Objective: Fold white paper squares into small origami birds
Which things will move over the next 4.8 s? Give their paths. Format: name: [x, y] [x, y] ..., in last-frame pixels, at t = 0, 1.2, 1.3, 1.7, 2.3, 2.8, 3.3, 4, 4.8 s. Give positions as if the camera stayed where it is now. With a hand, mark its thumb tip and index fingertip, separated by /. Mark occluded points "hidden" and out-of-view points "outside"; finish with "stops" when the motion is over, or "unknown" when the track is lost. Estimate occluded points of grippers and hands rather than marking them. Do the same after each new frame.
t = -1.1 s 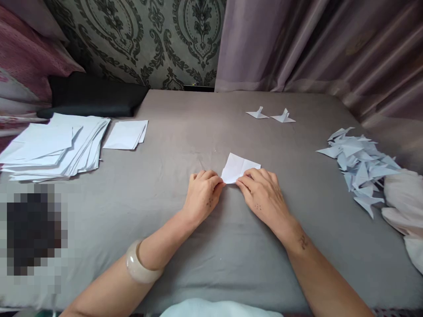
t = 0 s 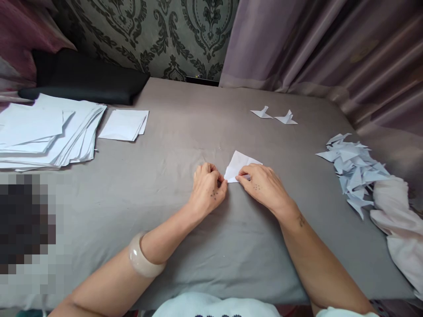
left hand: [224, 181]/[224, 183] [214, 180]/[221, 178] [214, 178]/[223, 176] [227, 187]/[238, 187] [226, 192]/[236, 190] [225, 190]/[238, 182] [225, 190]/[237, 184] [223, 189]/[231, 186] [227, 182]/[232, 183]
right hand: [241, 175]/[239, 180] [239, 175]/[240, 179] [238, 175]/[240, 179] [241, 178]/[240, 179] [253, 180]/[247, 178] [258, 184]/[251, 177] [249, 189]/[239, 178] [238, 195]/[240, 180] [249, 189]/[238, 181]

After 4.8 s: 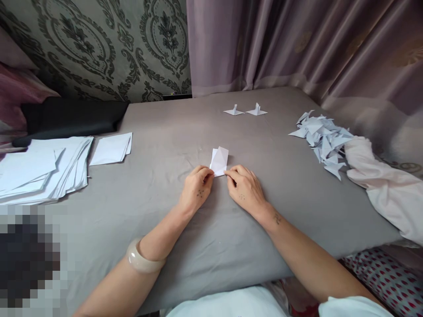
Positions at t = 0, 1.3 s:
right hand: [232, 178]/[223, 173] [216, 190]/[209, 177]

